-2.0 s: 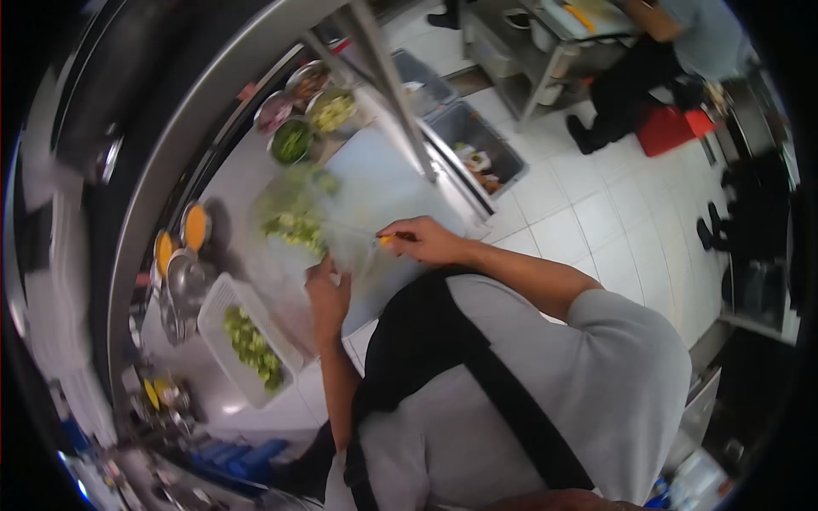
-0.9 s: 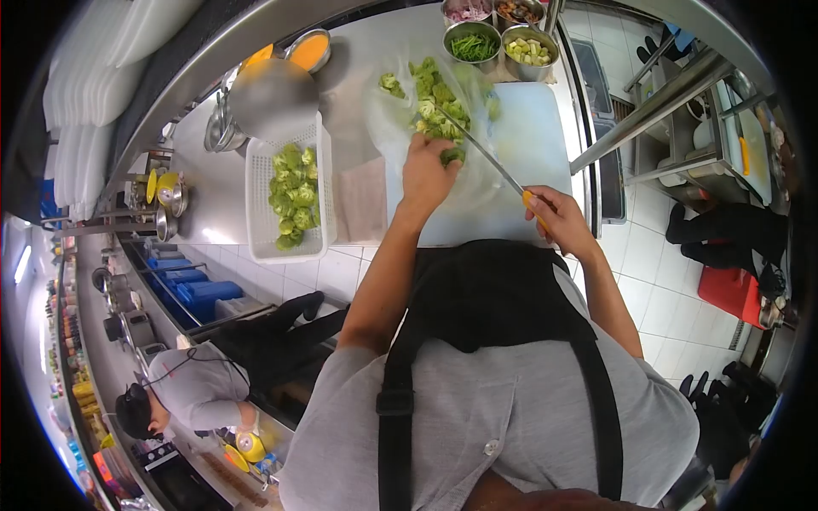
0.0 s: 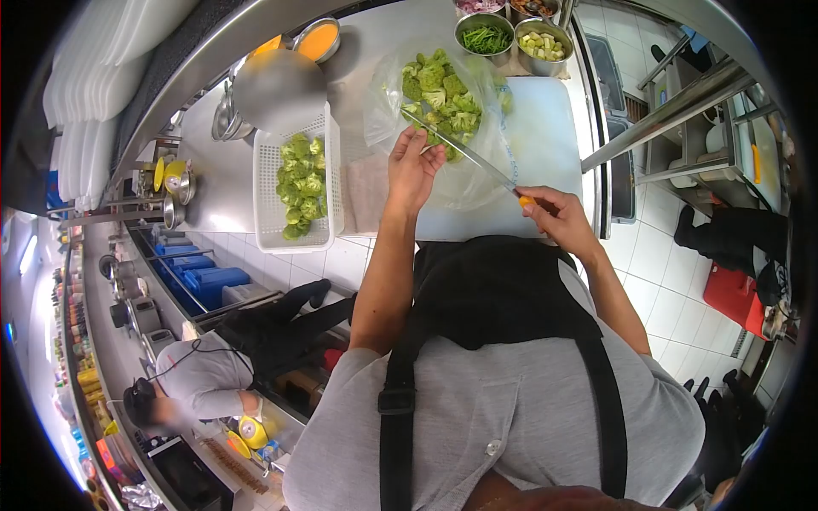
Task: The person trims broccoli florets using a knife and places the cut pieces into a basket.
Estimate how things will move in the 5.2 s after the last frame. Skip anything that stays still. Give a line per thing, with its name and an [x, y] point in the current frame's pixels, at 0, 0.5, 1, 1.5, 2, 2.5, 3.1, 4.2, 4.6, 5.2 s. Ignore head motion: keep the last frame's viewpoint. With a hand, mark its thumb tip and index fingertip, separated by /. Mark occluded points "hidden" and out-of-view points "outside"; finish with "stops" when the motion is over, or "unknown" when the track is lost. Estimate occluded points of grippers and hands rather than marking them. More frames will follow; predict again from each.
knife with orange handle: [491, 170] [490, 172] [487, 164] [495, 163] [507, 164] [503, 169] [493, 173] [496, 168] [486, 180] [484, 194]
small broccoli floret: [429, 137] [426, 137] [439, 147] [429, 148] [428, 141] [414, 147] [410, 143] [436, 165] [477, 224] [483, 231]
left hand: [421, 132]/[423, 128] [417, 130]/[418, 129] [441, 148]/[442, 145] [443, 150]/[434, 148] [442, 146]/[432, 145] [441, 140]/[435, 136] [434, 135]/[419, 135] [439, 146]/[448, 153] [485, 213]/[483, 226] [494, 220]/[489, 232]
right hand: [527, 207]/[519, 192] [528, 212]/[520, 195] [515, 196]/[509, 182] [525, 194]/[516, 182] [530, 192]/[522, 179] [530, 196]/[521, 185] [529, 205]/[520, 193] [521, 206]/[515, 188] [498, 222]/[498, 187] [498, 230]/[493, 199]

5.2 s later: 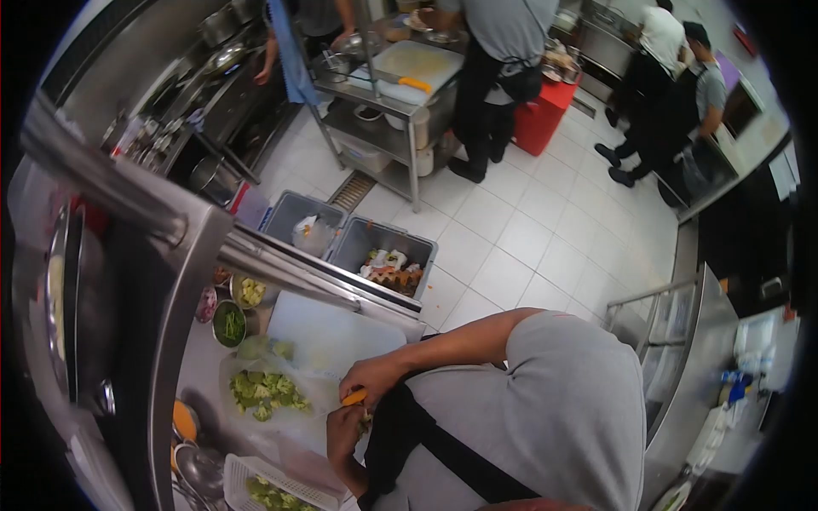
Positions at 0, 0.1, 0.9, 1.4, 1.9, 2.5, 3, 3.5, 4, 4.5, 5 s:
knife with orange handle: [337, 406] [338, 404] [296, 406] [330, 382] [303, 372] [318, 397] [317, 400] [320, 403] [311, 399] [317, 399] [323, 398]
small broccoli floret: [366, 419] [364, 422] [346, 431] hidden hidden [301, 431] [302, 437] [302, 439] [322, 435] hidden hidden
broccoli floret: hidden hidden hidden hidden [279, 400] [280, 416] [278, 429] [277, 432] [301, 419] [286, 428] [281, 427]
left hand: [359, 409]/[369, 414] [358, 408]/[367, 413] [331, 405]/[345, 403] [284, 416]/[275, 407] [283, 395]/[277, 398] [278, 422]/[275, 415] [264, 429]/[273, 421] [263, 430]/[270, 425] [286, 419]/[293, 416] [288, 421]/[288, 421] [283, 421]/[274, 422]
right hand: [369, 408]/[345, 401] [369, 407]/[345, 400] [344, 414]/[318, 400] [346, 399]/[327, 385] [349, 390]/[331, 374] [350, 398]/[341, 392] [358, 390]/[347, 386] [364, 392]/[351, 387] [349, 395]/[337, 389] [356, 393]/[348, 388] [361, 388]/[352, 383]

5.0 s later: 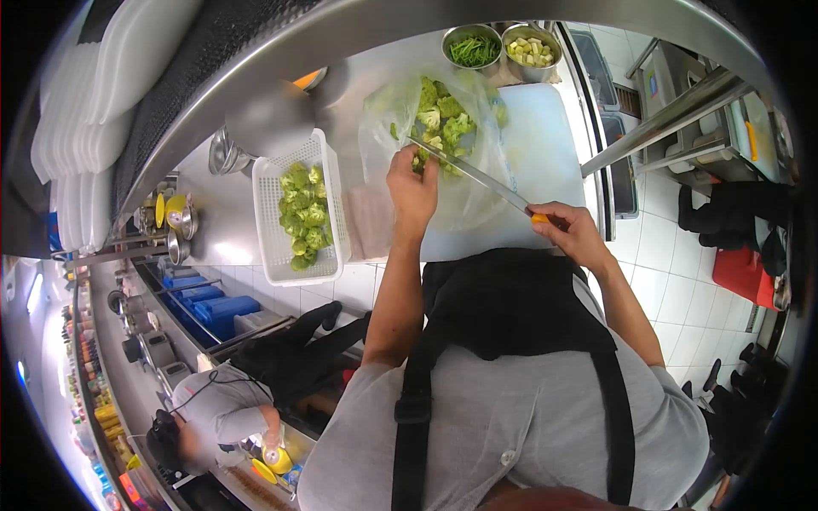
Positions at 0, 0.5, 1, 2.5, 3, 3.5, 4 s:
knife with orange handle: [495, 187] [493, 185] [511, 181] [509, 179] [524, 166] [509, 187] [506, 184]
broccoli floret: [421, 158] [433, 162] [428, 175] [279, 196] hidden hidden hidden
small broccoli floret: hidden hidden hidden hidden [453, 130] [434, 146] [444, 147]
left hand: [431, 156]/[421, 147] [442, 163]/[432, 151] [426, 164]/[428, 161] [282, 189]/[269, 189] [467, 135]/[451, 129] [444, 149]/[432, 143] [455, 154]/[440, 147]
right hand: [536, 226]/[531, 210] [525, 215]/[520, 205] [533, 209]/[527, 198] [534, 202]/[527, 193] [547, 194]/[539, 193] [537, 211]/[528, 204] [530, 208]/[524, 201]

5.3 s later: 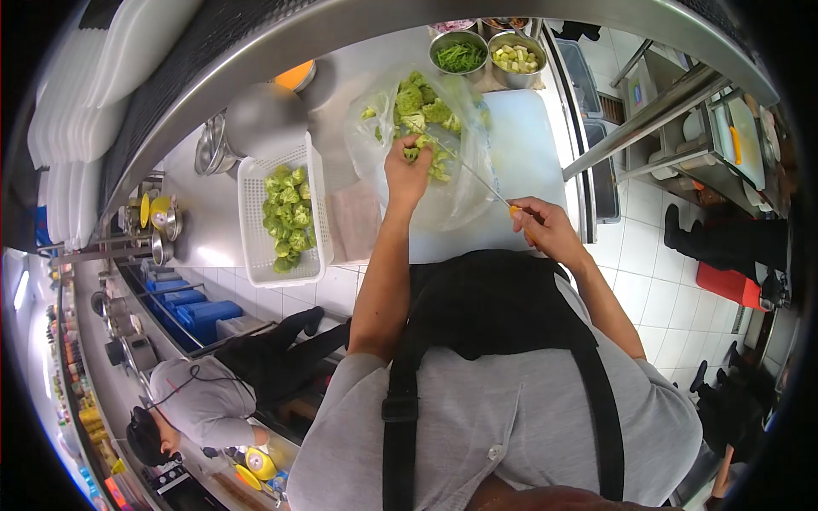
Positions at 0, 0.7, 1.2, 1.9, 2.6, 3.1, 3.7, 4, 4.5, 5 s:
knife with orange handle: [492, 190] [496, 182] [499, 184] [483, 189] [462, 194] [457, 186] [461, 176] [463, 192] [471, 187] [480, 197]
small broccoli floret: [413, 151] [409, 165] [405, 136] [405, 194] [399, 191] [406, 195] [401, 191] [397, 185] [415, 198] [370, 221]
large broccoli floret with pale stem: [413, 123] [413, 123] [421, 129] [428, 163] [406, 156] [412, 170] [422, 177] [407, 171] [428, 173] [374, 187]
left hand: [429, 146]/[418, 142] [403, 136]/[407, 129] [422, 139]/[409, 132] [408, 166]/[417, 159] [388, 161]/[401, 161] [400, 166]/[410, 163] [422, 189]/[409, 174] [412, 179]/[396, 169] [429, 188]/[415, 179] [382, 204]/[368, 201]
right hand: [517, 214]/[509, 206] [516, 205]/[509, 202] [520, 206]/[511, 201] [506, 214]/[499, 209] [505, 232]/[501, 214] [495, 225]/[492, 207] [492, 211]/[487, 201] [502, 230]/[498, 212] [499, 217]/[493, 205] [501, 220]/[494, 207]

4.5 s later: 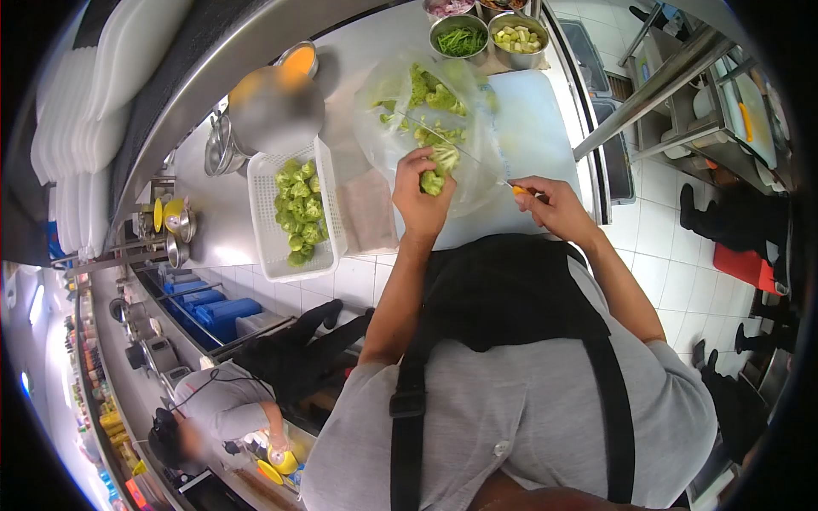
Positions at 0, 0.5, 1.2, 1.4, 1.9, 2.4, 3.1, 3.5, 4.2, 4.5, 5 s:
small broccoli floret: [432, 183] [387, 209] [384, 176] [389, 178] [327, 207] hidden hidden hidden hidden hidden hidden
large broccoli floret with pale stem: [444, 157] [389, 174] [392, 148] [398, 153] [329, 180] hidden hidden hidden hidden hidden hidden
large broccoli floret: hidden hidden hidden hidden hidden hidden [394, 120] [414, 133] [408, 136] [414, 140] [437, 155]
left hand: [446, 172]/[431, 164] [399, 191]/[384, 188] [401, 167]/[387, 159] [409, 168]/[393, 161] [342, 196]/[325, 192] [416, 118]/[413, 107] [391, 125]/[385, 118] [418, 138]/[409, 123] [418, 142]/[400, 133] [422, 145]/[409, 142] [438, 169]/[425, 156]
right hand: [518, 198]/[511, 187] [520, 202]/[512, 189] [539, 217]/[529, 200] [531, 213]/[523, 196] [526, 196]/[520, 183] [523, 190]/[517, 181] [527, 208]/[522, 196] [530, 195]/[521, 183] [524, 208]/[518, 192] [517, 204]/[513, 186] [505, 186]/[500, 179]

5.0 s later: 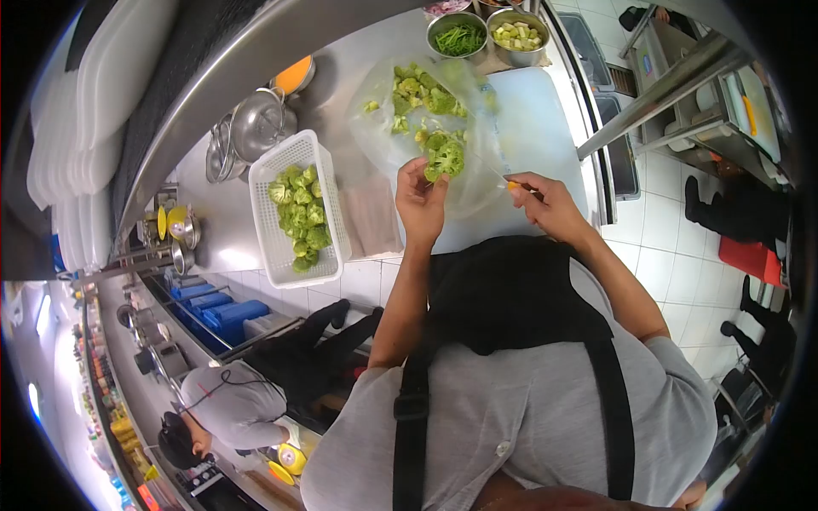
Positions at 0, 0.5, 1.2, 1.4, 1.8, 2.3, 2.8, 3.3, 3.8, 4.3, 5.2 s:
knife with orange handle: [488, 171] [485, 177] [460, 156] [488, 144] [504, 137] [510, 154] [505, 166] [506, 166] [500, 169] [491, 177] [489, 163]
large broccoli floret: [444, 160] [443, 164] [462, 174] [441, 166] [465, 149] [291, 203] hidden hidden hidden hidden hidden
small broccoli piece: [400, 124] [400, 124] [400, 124] [400, 124] [400, 124] [400, 124] [390, 122] [396, 138] [431, 148] stops
left hand: [445, 174]/[431, 161] [448, 172]/[437, 163] [464, 183]/[453, 175] [436, 174]/[435, 166] [471, 152]/[459, 142] [302, 198]/[293, 196] [395, 131]/[385, 117] [400, 138]/[392, 129] [439, 149]/[430, 136] [443, 149]/[428, 144] [426, 148]/[427, 142]
right hand: [513, 191]/[508, 184] [516, 199]/[510, 196] [491, 182]/[488, 183] [516, 166]/[506, 170] [536, 168]/[525, 171] [545, 185]/[534, 187] [532, 192]/[522, 190] [530, 193]/[522, 194] [529, 196]/[521, 196] [523, 203]/[517, 200] [519, 191]/[512, 188]

